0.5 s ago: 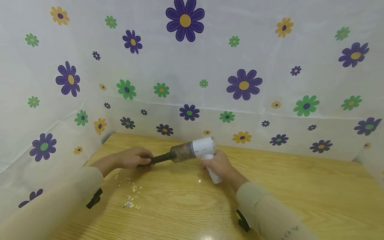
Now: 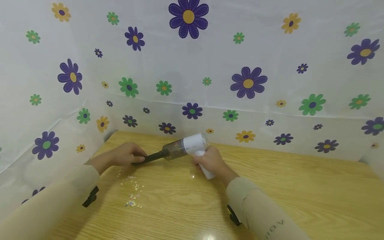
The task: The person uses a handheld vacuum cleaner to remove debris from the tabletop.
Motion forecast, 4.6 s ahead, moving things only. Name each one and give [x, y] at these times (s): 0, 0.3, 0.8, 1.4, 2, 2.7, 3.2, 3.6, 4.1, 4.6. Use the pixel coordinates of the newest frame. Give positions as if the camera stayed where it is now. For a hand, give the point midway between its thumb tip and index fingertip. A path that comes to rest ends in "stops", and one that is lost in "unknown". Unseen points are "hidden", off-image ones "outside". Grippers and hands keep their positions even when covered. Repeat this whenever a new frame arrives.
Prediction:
white handheld vacuum cleaner with black nozzle: [180, 148] [174, 148] [173, 151] [191, 154] [201, 158] [186, 158] [186, 161] [188, 163] [188, 168] [184, 161]
left hand: [143, 156] [138, 157] [136, 164] [152, 168] [162, 170] [150, 170] [147, 177] [149, 181] [147, 191] [145, 177]
right hand: [190, 156] [184, 156] [184, 158] [201, 162] [210, 166] [198, 166] [197, 167] [200, 169] [200, 173] [196, 169]

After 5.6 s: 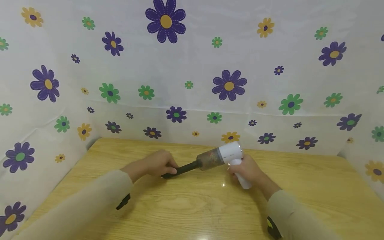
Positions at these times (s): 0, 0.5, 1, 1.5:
white handheld vacuum cleaner with black nozzle: [215, 157] [237, 158] [238, 157] hidden
left hand: [172, 169] [190, 164] [189, 158] unknown
right hand: [220, 164] [239, 165] [239, 166] unknown

